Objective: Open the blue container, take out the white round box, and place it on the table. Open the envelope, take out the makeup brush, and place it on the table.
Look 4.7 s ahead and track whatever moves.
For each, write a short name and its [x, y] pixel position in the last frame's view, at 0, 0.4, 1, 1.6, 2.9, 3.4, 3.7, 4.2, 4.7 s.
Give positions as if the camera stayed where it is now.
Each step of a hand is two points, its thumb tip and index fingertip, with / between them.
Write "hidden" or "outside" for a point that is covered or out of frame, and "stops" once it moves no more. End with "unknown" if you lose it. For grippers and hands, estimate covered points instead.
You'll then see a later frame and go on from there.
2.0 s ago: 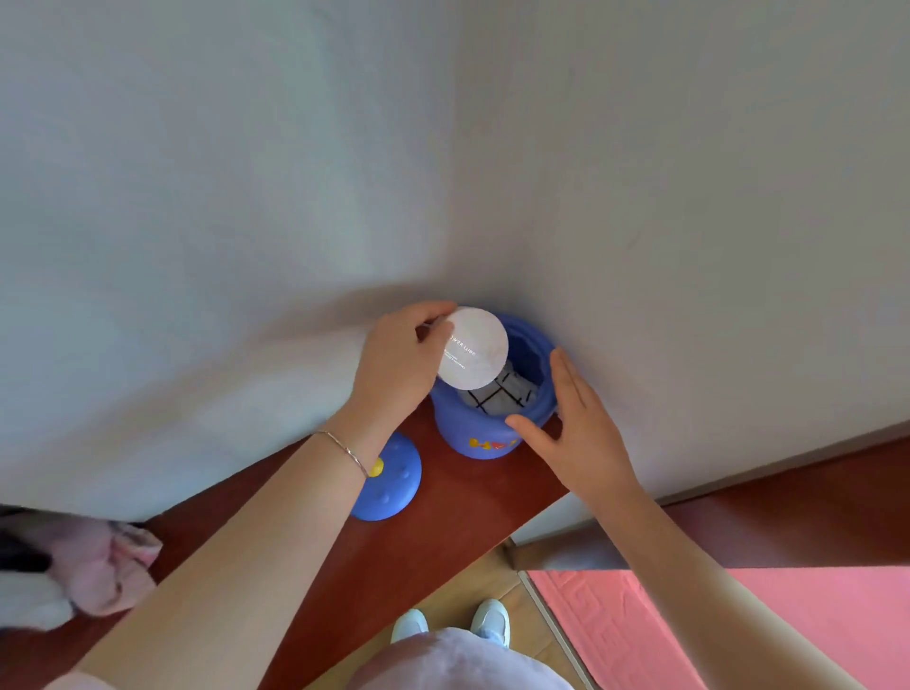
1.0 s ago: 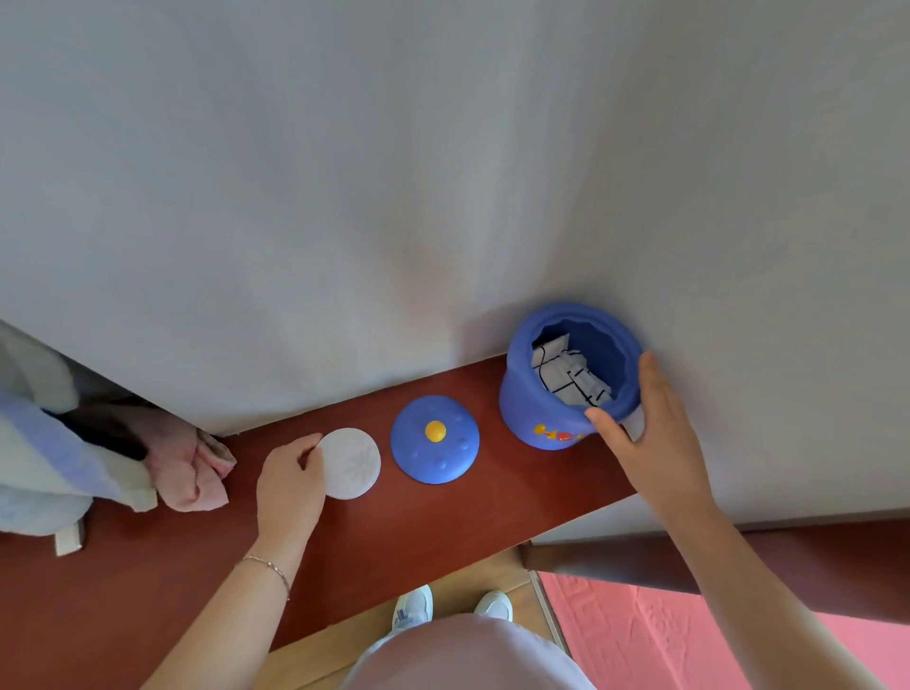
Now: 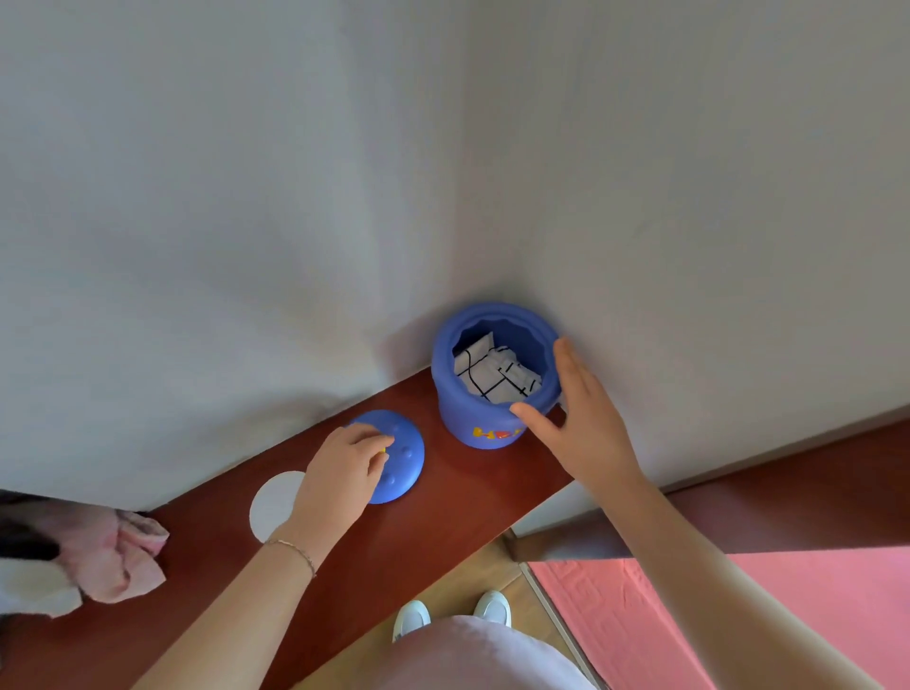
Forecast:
blue lid with yellow knob: [381, 455] [448, 354] [511, 359] [508, 355] [460, 385] hidden hidden hidden hidden
left hand: [378, 461]/[387, 448] [433, 346]/[438, 325] [506, 359]/[511, 352] [500, 374]/[510, 362] [102, 564]/[105, 514] outside outside unknown
right hand: [514, 403]/[560, 334] [516, 402]/[561, 333] [513, 400]/[562, 334] [515, 397]/[555, 336] [233, 536]/[215, 466] outside outside outside outside

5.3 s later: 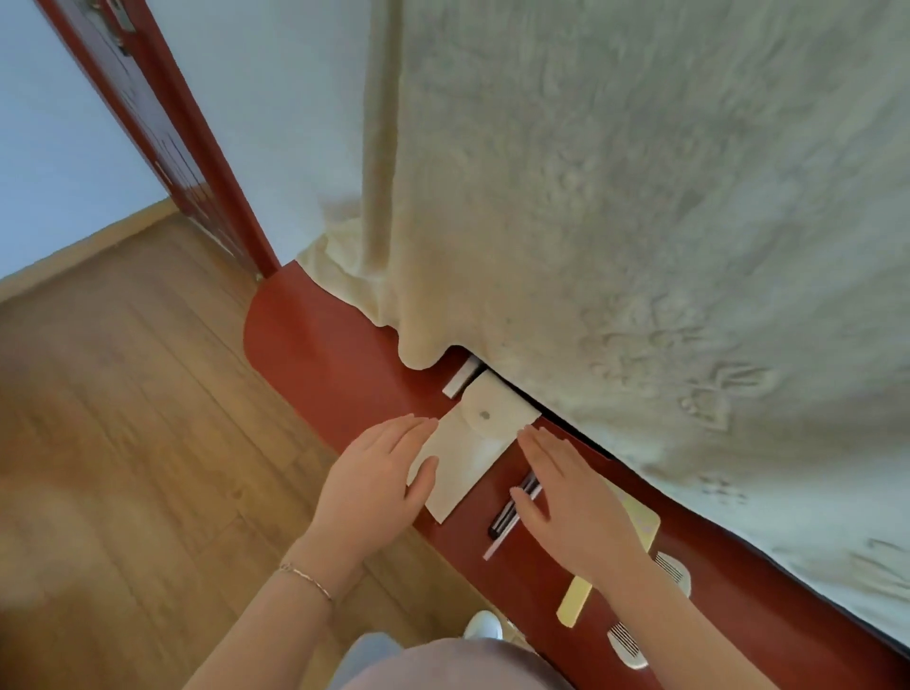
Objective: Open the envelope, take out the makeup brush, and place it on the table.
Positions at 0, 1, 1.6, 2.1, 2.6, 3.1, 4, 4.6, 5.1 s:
cream envelope pouch: [469, 442] [469, 442] [463, 444] [426, 439] [394, 432] [390, 439] [375, 432] [362, 415] [362, 416]
makeup brushes in clear sleeves: hidden hidden hidden hidden hidden hidden [497, 417] [507, 412] [468, 455]
left hand: [433, 459]/[431, 435] [443, 422]/[464, 398] [463, 445]/[475, 391] [441, 438]/[456, 402] [432, 428]/[441, 407] [408, 429]/[441, 415] [402, 423]/[421, 408] [392, 403]/[399, 390] [389, 399]/[394, 383]
right hand: [511, 481]/[518, 422] [463, 461]/[492, 417] [493, 452]/[494, 403] [455, 428]/[454, 416] [471, 396]/[469, 391] [552, 412]/[564, 389] [582, 416]/[583, 421] [599, 411]/[602, 418] [523, 405]/[525, 412]

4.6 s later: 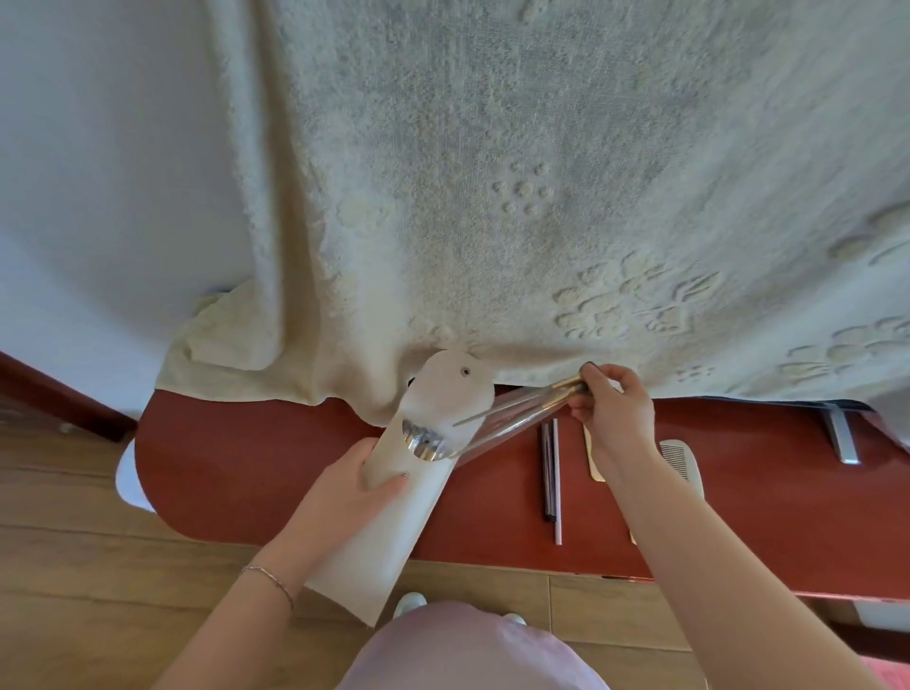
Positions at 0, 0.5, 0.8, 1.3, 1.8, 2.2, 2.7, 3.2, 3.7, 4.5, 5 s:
cream envelope pouch: [388, 506] [383, 507] [400, 517] [406, 515] [431, 514] [428, 529] [438, 515] [438, 506] [445, 484] [463, 470] [470, 476]
makeup brushes in clear sleeves: [520, 414] [494, 472] [495, 480] [489, 479] [520, 480] stops
dark brown eyeliner pen: [547, 469] [547, 469] [547, 469] [547, 469] [547, 469] [547, 469] [547, 469] [547, 469] [547, 469] [547, 469] [564, 429]
left hand: [406, 474]/[403, 457] [397, 472]/[387, 453] [412, 481]/[401, 471] [422, 481]/[410, 470] [444, 480]/[443, 461] [457, 474]/[451, 465] [449, 434]/[459, 461] [458, 451]/[454, 452] [457, 439]/[455, 427] [458, 442]/[425, 399] [523, 421]/[526, 424]
right hand: [583, 367]/[591, 372] [504, 397]/[509, 401] [497, 409]/[502, 405] [483, 445]/[475, 429] [502, 403]/[508, 389] [474, 476]/[459, 462] [482, 477]/[461, 463] [481, 482]/[460, 449] [483, 492]/[462, 446] [542, 465]/[557, 457] [540, 448]/[546, 457]

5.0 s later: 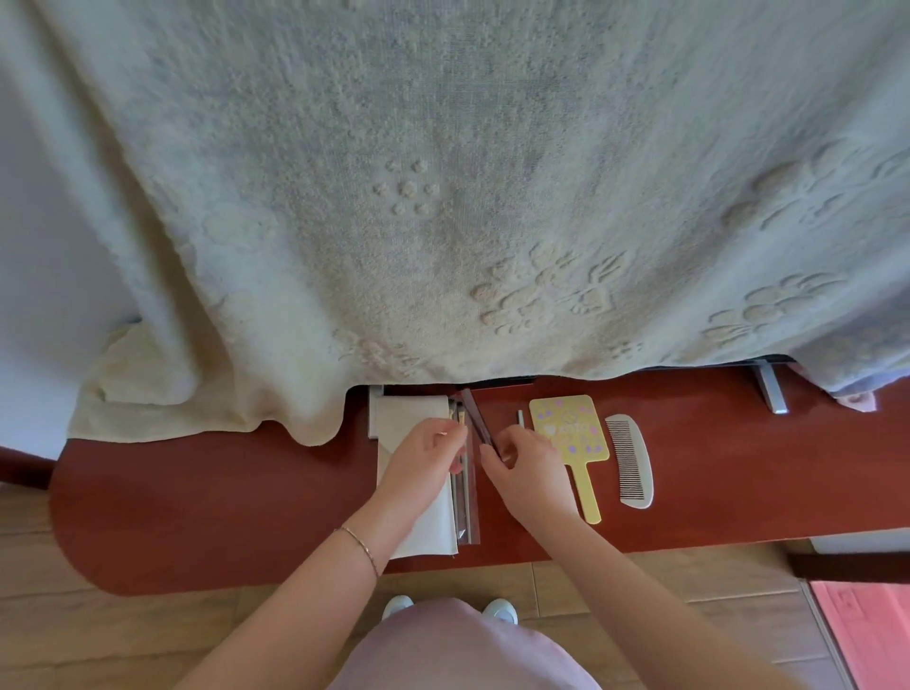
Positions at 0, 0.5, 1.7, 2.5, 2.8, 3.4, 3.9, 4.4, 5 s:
dark brown eyeliner pen: [483, 431] [484, 458] [502, 475] stops
dark brown pen cap: [468, 400] [462, 407] [473, 420] stops
thin pink makeup pencil: [522, 420] [522, 420] [522, 420] [522, 420] [528, 470] [532, 518] [547, 496] [541, 482] [537, 481]
left hand: [462, 421]/[468, 422] [466, 398]/[479, 405] [482, 401]/[477, 393] [476, 400]/[472, 394] [487, 397]/[492, 404] [477, 353]/[484, 362] [502, 391]/[505, 391] [509, 393]/[506, 387] [509, 398]/[503, 394]
right hand: [485, 444]/[493, 452] [480, 453]/[466, 467] [492, 474]/[505, 474] [542, 467]/[553, 471] [512, 471]/[517, 480] [505, 506]/[513, 519] [531, 487]/[539, 498] [531, 474]/[536, 477] [527, 463]/[542, 467]

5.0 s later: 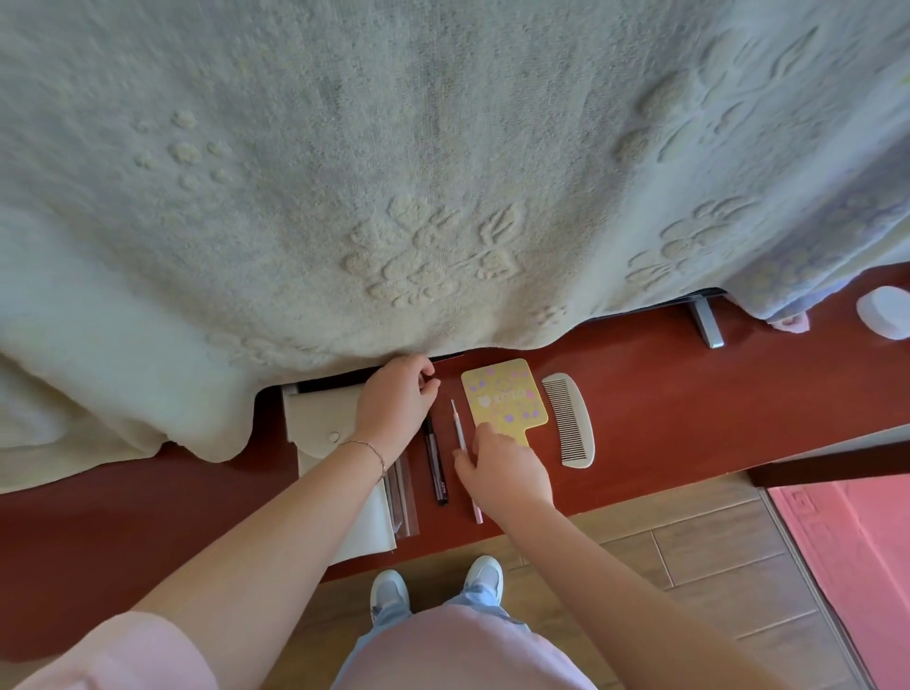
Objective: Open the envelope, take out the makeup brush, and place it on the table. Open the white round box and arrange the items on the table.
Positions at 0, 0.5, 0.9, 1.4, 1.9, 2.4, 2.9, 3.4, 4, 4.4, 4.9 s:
white round box: [886, 312] [886, 312] [886, 312] [886, 312] [886, 312] [886, 312] [886, 312] [890, 311] outside outside outside
left hand: [436, 376]/[430, 372] [583, 431]/[590, 405] [764, 520]/[748, 489] outside/[893, 515] outside outside outside/[879, 308] [907, 318]/[880, 309] [896, 296]/outside [863, 315]/[901, 321] [875, 320]/outside
right hand: [460, 442]/[478, 442] [639, 501]/[667, 469] [831, 662]/[891, 642] outside outside outside outside/[909, 274] [900, 322]/[886, 274] outside outside outside

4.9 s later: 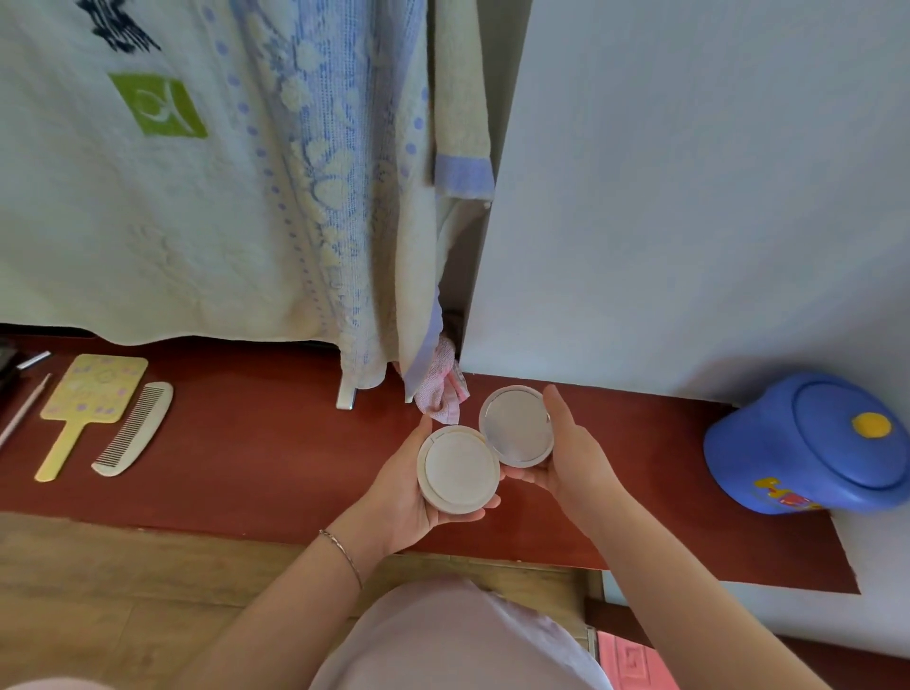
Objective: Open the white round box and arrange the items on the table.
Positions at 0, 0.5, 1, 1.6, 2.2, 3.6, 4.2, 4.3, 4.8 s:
white round box: [459, 468] [372, 490] [233, 456] [222, 440] [173, 444] [195, 437] [244, 428] [250, 428] [215, 419]
left hand: [427, 417]/[490, 446] [322, 463]/[356, 469] [257, 486]/[206, 427] [240, 471]/[202, 406] [104, 505]/[126, 468] [195, 472]/[210, 385] [249, 459]/[258, 390] [251, 467]/[262, 397] [121, 492]/[147, 436]
right hand: [541, 387]/[516, 413] [432, 420]/[430, 430] [284, 386]/[282, 391] [287, 381]/[291, 391] [164, 517]/[219, 472] [264, 415]/[307, 398] [312, 404]/[321, 396] [317, 401]/[328, 393] [177, 442]/[196, 408]

